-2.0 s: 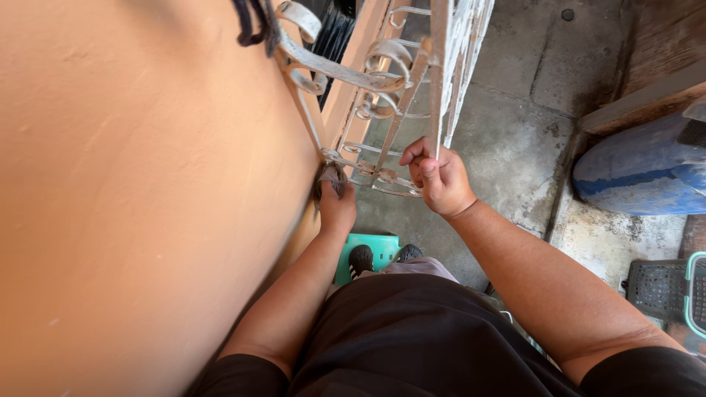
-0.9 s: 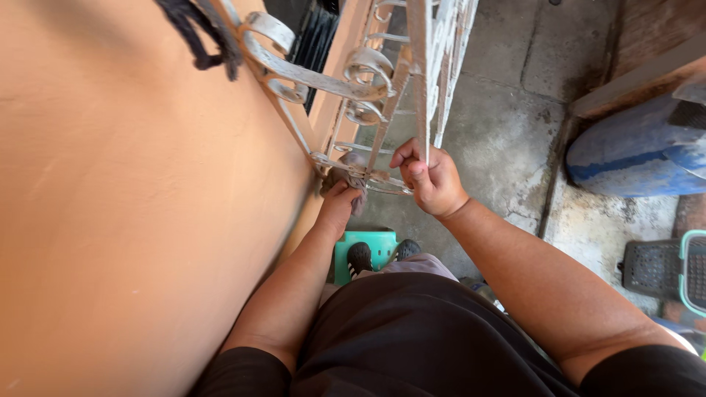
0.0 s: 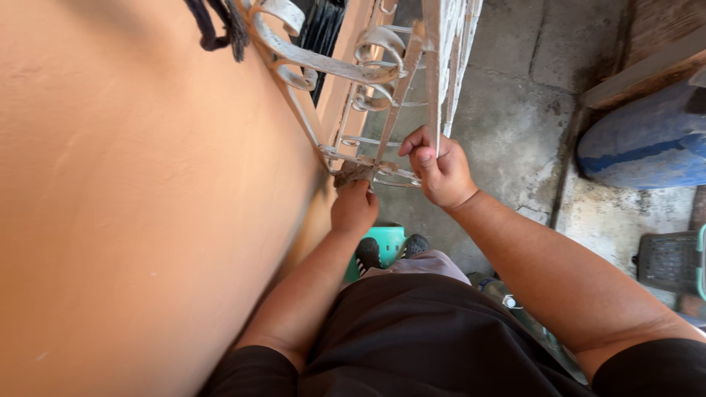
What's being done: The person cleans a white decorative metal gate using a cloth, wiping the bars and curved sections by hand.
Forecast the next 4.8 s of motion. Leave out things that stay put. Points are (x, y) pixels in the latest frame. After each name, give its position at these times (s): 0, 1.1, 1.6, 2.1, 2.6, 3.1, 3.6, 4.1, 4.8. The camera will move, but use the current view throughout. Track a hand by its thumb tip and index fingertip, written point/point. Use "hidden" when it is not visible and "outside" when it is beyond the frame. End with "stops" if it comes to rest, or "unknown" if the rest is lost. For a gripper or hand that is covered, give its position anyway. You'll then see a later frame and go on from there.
gray-purple cleaning cloth: (354, 174) (362, 179) (366, 178) (379, 189) (402, 218) (439, 152) (442, 145) (430, 166) (446, 182)
left hand: (369, 193)/(367, 189) (374, 195)/(372, 189) (373, 195)/(377, 183) (377, 210)/(384, 196) (405, 217)/(404, 218) (419, 130)/(417, 114) (427, 148)/(415, 127) (420, 167)/(422, 163) (462, 181)/(432, 186)
right hand: (424, 154)/(405, 153) (423, 156)/(402, 154) (428, 151)/(404, 151) (441, 161)/(407, 170) (425, 180)/(420, 174) (413, 54)/(447, 5) (372, 95)/(383, 23) (406, 73)/(394, 47) (427, 161)/(412, 159)

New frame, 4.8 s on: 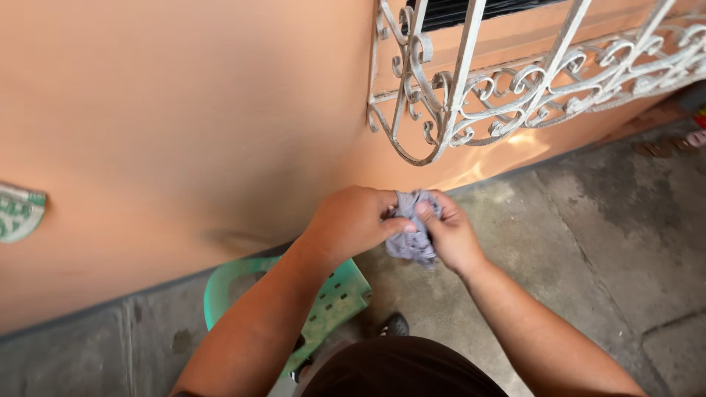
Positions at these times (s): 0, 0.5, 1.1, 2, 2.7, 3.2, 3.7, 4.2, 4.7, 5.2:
gray-purple cleaning cloth: (413, 232) (435, 141) (426, 204) (413, 152) (421, 140) (430, 128) (428, 131) (429, 136) (429, 129) (424, 121)
left hand: (414, 229)/(391, 213) (447, 171)/(426, 86) (512, 61)/(520, 38) (512, 50)/(514, 59) (417, 26)/(430, 19) (426, 83)/(422, 72) (415, 86)/(413, 78) (416, 92)/(406, 87) (416, 89)/(412, 86) (398, 94)/(394, 90)
right hand: (422, 207)/(414, 197) (446, 143)/(453, 116) (438, 177)/(430, 165) (440, 117)/(445, 97) (443, 103)/(448, 93) (435, 80)/(441, 72) (435, 90)/(443, 87) (437, 93)/(449, 87) (439, 85)/(448, 74) (439, 85)/(447, 78)

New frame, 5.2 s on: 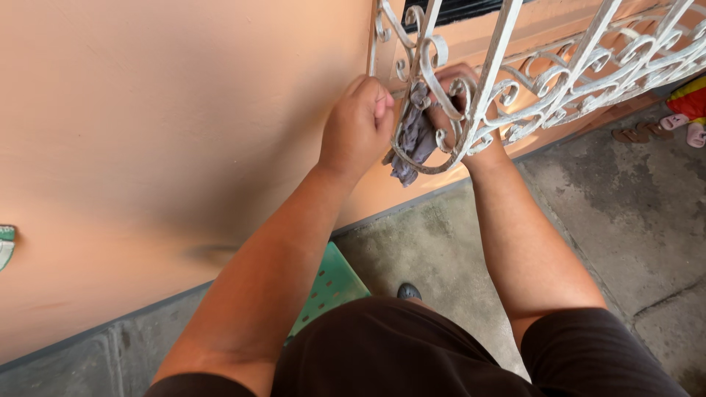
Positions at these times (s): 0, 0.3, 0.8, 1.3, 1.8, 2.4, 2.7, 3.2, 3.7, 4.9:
gray-purple cleaning cloth: (414, 135) (416, 141) (416, 140) (419, 138) (414, 135) (417, 137) (419, 130) (422, 127) (418, 121) (421, 109)
left hand: (388, 106)/(384, 102) (415, 97)/(414, 85) (414, 96)/(410, 92) (417, 89)/(415, 85) (412, 88)/(407, 80) (401, 83)/(396, 74) (403, 81)/(398, 74) (407, 76)/(399, 59) (420, 80)/(415, 65) (393, 59)/(392, 56)
right hand: (430, 98)/(438, 91) (427, 93)/(435, 85) (436, 94)/(443, 89) (442, 80)/(446, 75) (437, 79)/(440, 76) (431, 94)/(433, 85) (438, 65)/(439, 62) (466, 73)/(457, 64) (439, 62)/(441, 57) (440, 37)/(432, 26)

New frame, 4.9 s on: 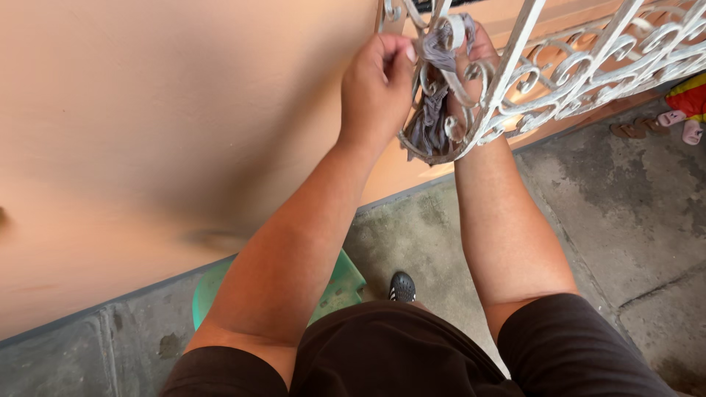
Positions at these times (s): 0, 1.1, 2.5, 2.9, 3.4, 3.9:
gray-purple cleaning cloth: (434, 99) (440, 111) (403, 154) (373, 211) (302, 267) (302, 275)
mint green plastic chair: (335, 287) (335, 287) (335, 287) (335, 287) (346, 283) (345, 275)
left hand: (410, 45)/(408, 43) (415, 86)/(411, 83) (390, 186)/(350, 143) (365, 234)/(327, 199) (300, 271)/(283, 245) (289, 274)/(288, 257)
right hand: (457, 24)/(450, 13) (474, 63)/(462, 55) (416, 133)/(413, 117) (374, 196)/(369, 183) (325, 295)/(325, 293) (332, 304)/(337, 314)

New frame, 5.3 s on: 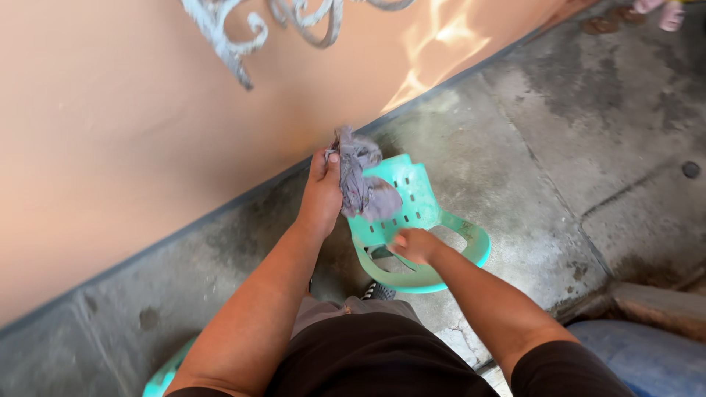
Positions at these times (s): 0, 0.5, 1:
gray-purple cleaning cloth: (362, 180) (322, 162) (298, 81)
left hand: (334, 155)/(342, 142) (298, 116)/(303, 112) (282, 50)/(284, 34)
right hand: (391, 250)/(397, 242) (342, 184)/(351, 156) (336, 195)/(336, 184)

